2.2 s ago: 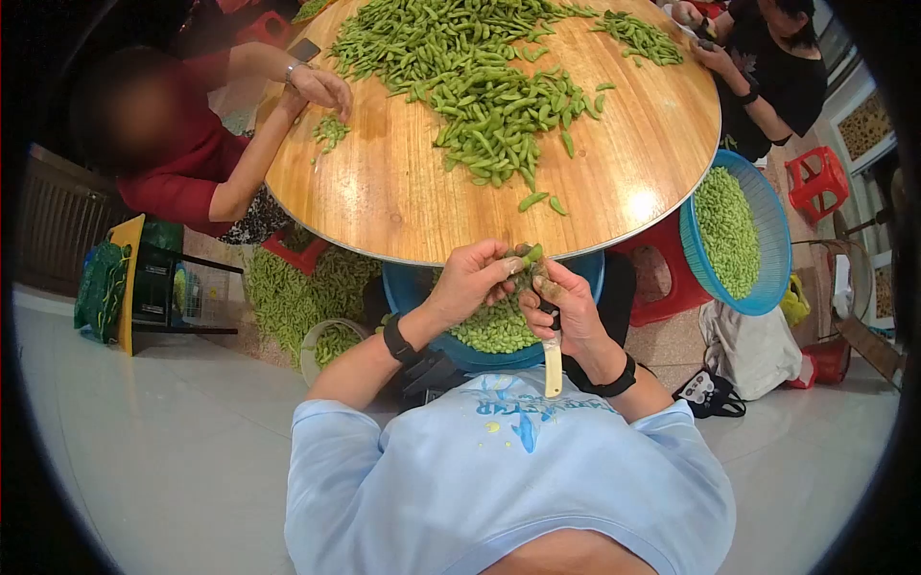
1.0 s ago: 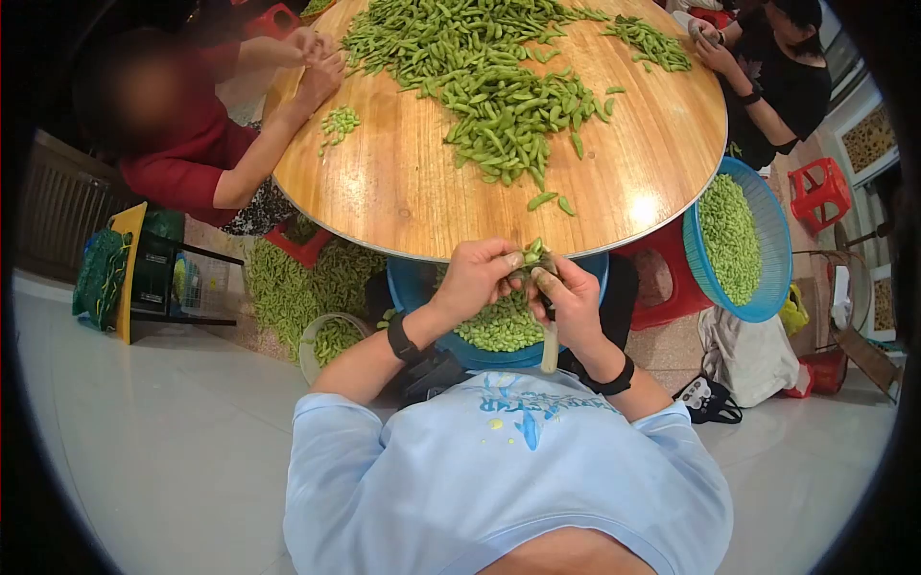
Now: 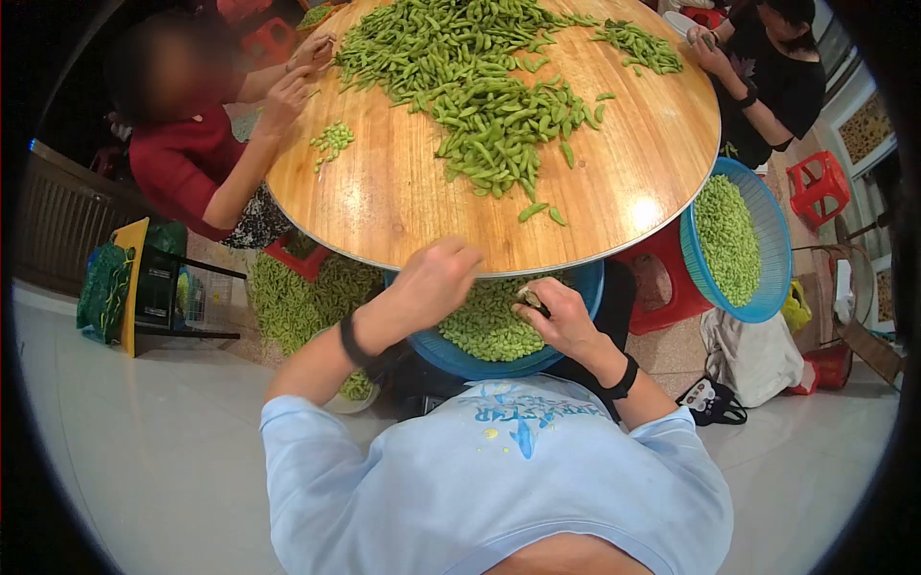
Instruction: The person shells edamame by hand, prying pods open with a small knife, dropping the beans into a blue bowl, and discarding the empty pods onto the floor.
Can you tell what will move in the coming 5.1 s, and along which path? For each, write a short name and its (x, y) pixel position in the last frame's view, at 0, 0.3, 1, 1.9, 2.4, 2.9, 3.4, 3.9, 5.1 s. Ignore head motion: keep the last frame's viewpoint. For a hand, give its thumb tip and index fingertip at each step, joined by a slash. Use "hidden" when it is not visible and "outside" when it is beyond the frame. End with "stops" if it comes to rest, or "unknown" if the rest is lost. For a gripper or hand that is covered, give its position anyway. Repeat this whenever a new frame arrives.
small knife with cream handle: (538, 303) (560, 302) (563, 317) (555, 332) (536, 337) (543, 320) (544, 329) (540, 325) (535, 318)
green edamame pod: (532, 211) (536, 203) (546, 252) (532, 265) (521, 259) (529, 276) (523, 283) (523, 287) hidden
left hand: (474, 269)/(474, 262) (520, 220)/(536, 213) (542, 257)/(543, 252) (513, 276)/(518, 259) (513, 263)/(517, 262) (515, 281)/(523, 271) (498, 294)/(508, 269) (505, 301)/(506, 271) (416, 319)/(416, 317)
right hand: (521, 309)/(526, 295) (540, 295)/(538, 291) (560, 272)/(547, 241) (545, 277)/(531, 251) (535, 274)/(525, 248) (540, 279)/(534, 264) (532, 287)/(528, 286) (531, 289)/(525, 286) (519, 325)/(516, 315)

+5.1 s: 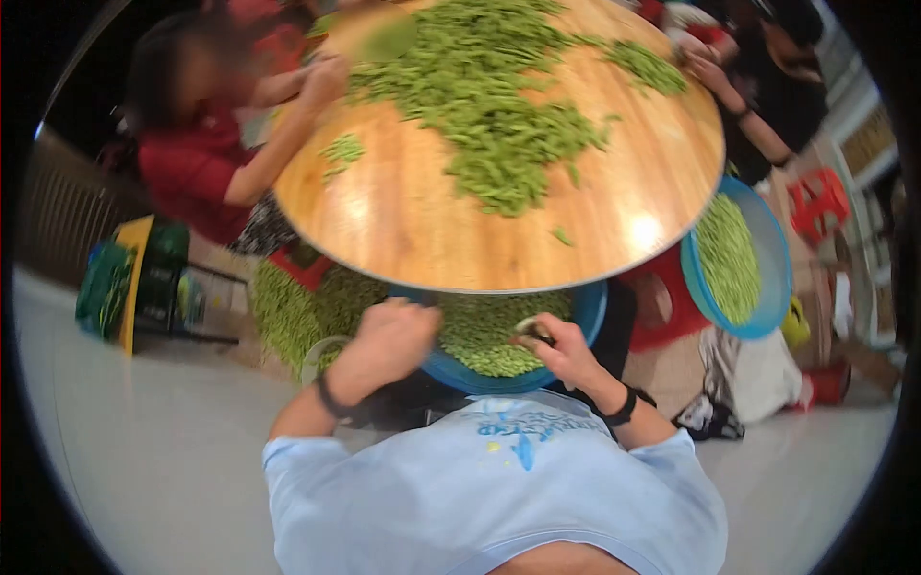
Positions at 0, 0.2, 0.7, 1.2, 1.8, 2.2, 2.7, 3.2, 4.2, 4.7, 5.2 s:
small knife with cream handle: (540, 335) (555, 347) (547, 364) (532, 342) (532, 344) (540, 313) (538, 310) (571, 325) (573, 330) (555, 331) (549, 335)
green edamame pod: (561, 236) (561, 236) (543, 262) (524, 290) (520, 284) (526, 287) (523, 294) hidden hidden hidden hidden
left hand: (422, 333)/(422, 331) (446, 302)/(452, 298) (551, 253)/(561, 239) (515, 307)/(519, 298) (509, 294)/(509, 281) (520, 302)/(522, 286) (514, 314)/(520, 295) (414, 310)/(405, 292) (494, 183)/(488, 172) (531, 274)/(529, 277) (521, 279)/(520, 278)
right hand: (524, 341)/(520, 332) (528, 332)/(526, 331) (544, 328)/(539, 338) (535, 307)/(525, 286) (526, 308)/(514, 285) (530, 312)/(524, 289) (530, 310)/(529, 298) (551, 327)/(550, 320) (578, 286)/(559, 268) (555, 281)/(533, 257) (548, 281)/(527, 260)

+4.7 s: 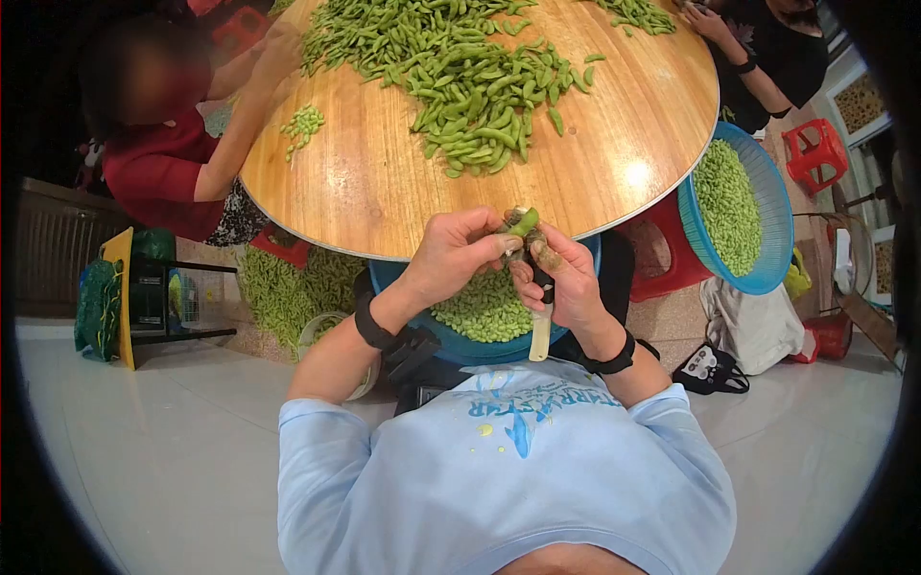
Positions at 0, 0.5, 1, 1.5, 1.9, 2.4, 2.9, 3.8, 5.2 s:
small knife with cream handle: (544, 302) (538, 307) (544, 324) (535, 320) (525, 263) (500, 298) (552, 303) (549, 304) (538, 306)
green edamame pod: (524, 223) (518, 228) (517, 235) (512, 232) (503, 249) (396, 319) hidden hidden hidden
left hand: (513, 239)/(511, 242) (502, 245)/(501, 243) (503, 255)/(501, 252) (492, 241)/(496, 253) (491, 267)/(491, 275) (375, 320)/(375, 313) (488, 138)/(494, 124) (511, 218)/(515, 218) (499, 242)/(505, 234)
right hand: (541, 246)/(513, 219) (532, 247)/(507, 223) (538, 245)/(520, 239) (526, 254)/(507, 237) (512, 261)/(514, 224) (497, 297)/(490, 282) (540, 270)/(525, 255) (546, 236)/(521, 222) (533, 246)/(519, 233)

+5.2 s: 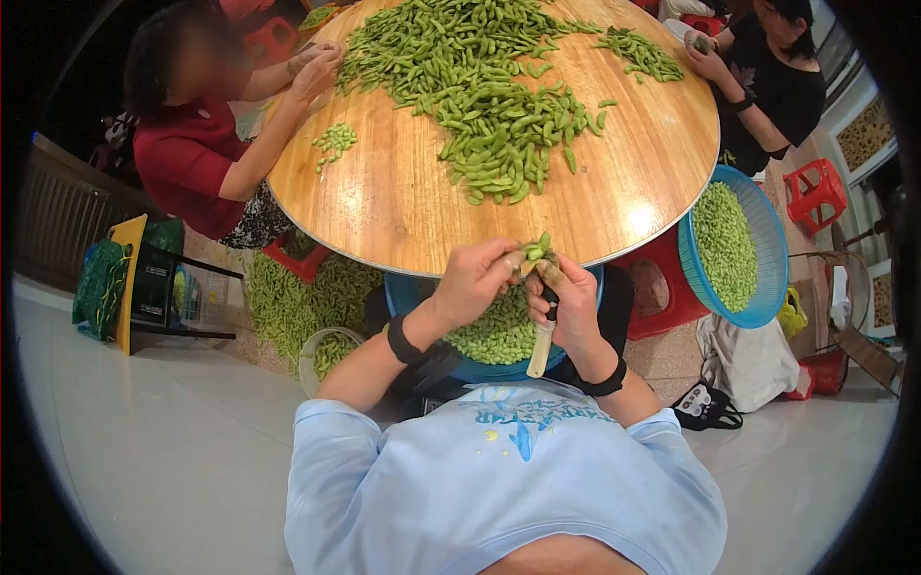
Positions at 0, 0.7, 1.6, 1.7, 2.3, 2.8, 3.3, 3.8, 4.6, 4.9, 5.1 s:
small knife with cream handle: (547, 321) (545, 314) (521, 319) (521, 318) (541, 316) (541, 341) (525, 349) (531, 344) (529, 340) (529, 323) (536, 319)
green edamame pod: (537, 250) (524, 267) (516, 261) (516, 264) (524, 277) (521, 305) (506, 294) (509, 286) (512, 284) (506, 270) (510, 264)
left hand: (515, 261)/(521, 255) (501, 280)/(513, 270) (492, 285)/(489, 278) (495, 287)/(488, 283) (513, 287)/(515, 265) (508, 317)/(516, 305) (504, 302)/(505, 298) (507, 295)/(509, 292) (506, 290)/(511, 281) (502, 278)/(511, 265) (501, 268)/(510, 257)
right hand: (546, 266)/(533, 254) (526, 280)/(524, 269) (516, 268)/(510, 268) (511, 275)/(511, 271) (515, 297)/(524, 276) (507, 315)/(517, 298) (514, 311)/(500, 287) (522, 302)/(508, 278) (521, 298)/(506, 275) (519, 285)/(504, 267) (522, 275)/(505, 257)

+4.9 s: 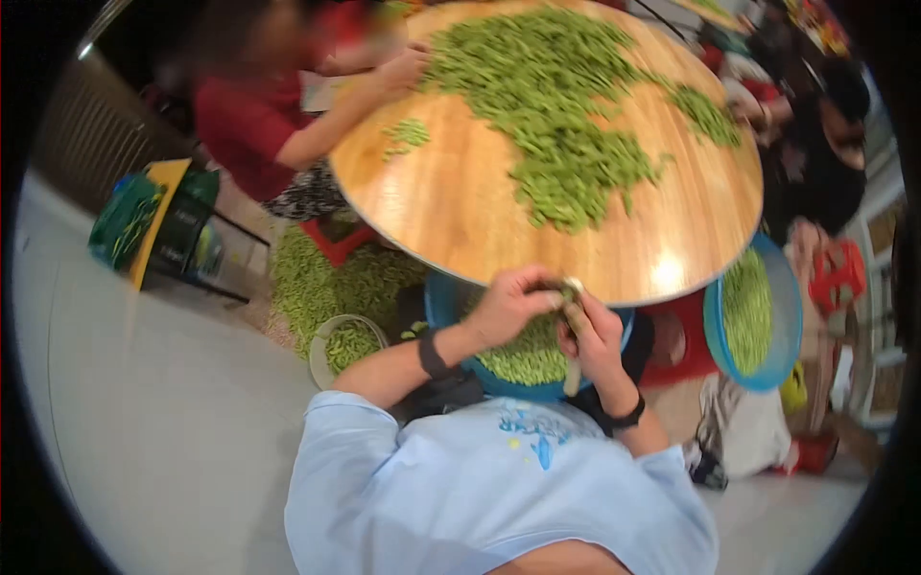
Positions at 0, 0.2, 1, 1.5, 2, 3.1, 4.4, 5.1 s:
small knife with cream handle: (571, 345) (579, 343) (567, 320) (576, 364) (580, 370) (584, 330) (572, 343) (578, 332)
green edamame pod: (561, 292) (566, 287) (549, 310) hidden hidden hidden hidden hidden
green edamame pod: hidden hidden hidden hidden hidden (580, 252) (570, 271) (571, 290)
left hand: (557, 298)/(567, 288) (558, 289)/(567, 281) (545, 313)/(546, 317) (503, 238)/(512, 233) (574, 191)/(582, 183) (565, 257)/(575, 249) (558, 269)/(559, 264) (559, 306)/(561, 290)
right hand: (570, 309)/(559, 289) (575, 300)/(563, 280) (555, 320)/(558, 302) (559, 322)/(550, 327) (585, 324)/(563, 322) (595, 276)/(577, 255) (579, 285)/(564, 269) (581, 291)/(576, 285)

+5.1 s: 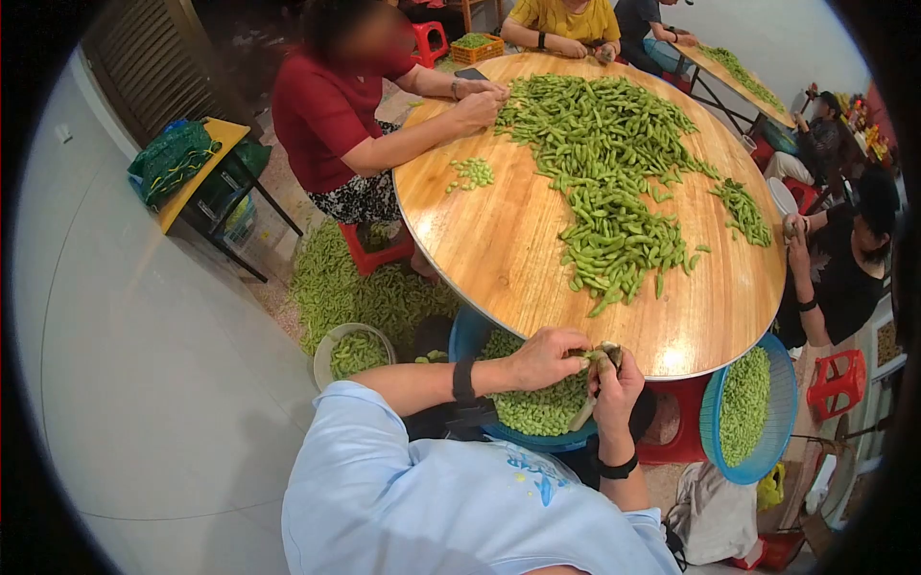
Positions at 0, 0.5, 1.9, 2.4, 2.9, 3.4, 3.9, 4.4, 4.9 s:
small knife with cream handle: (591, 394) (593, 398) (592, 407) (597, 391) (593, 392) (605, 421) (609, 419) (610, 421) (603, 420)
green edamame pod: (599, 306) (599, 306) (599, 306) (599, 306) (599, 306) (605, 308) (623, 350) (619, 352) (614, 350)
left hand: (581, 366)/(585, 353) (595, 339)/(598, 343) (588, 348)/(590, 348) (590, 353)/(589, 356) (504, 361)/(498, 357) (607, 309)/(605, 294) (613, 353)/(615, 349) (608, 349)/(606, 347) (600, 356)/(608, 347)
right hand: (603, 357)/(600, 351) (608, 357)/(603, 335) (602, 368)/(598, 343) (594, 367)/(600, 348) (574, 389)/(580, 380) (621, 379)/(610, 368) (632, 373)/(619, 358) (633, 369)/(618, 355) (623, 365)/(613, 356)

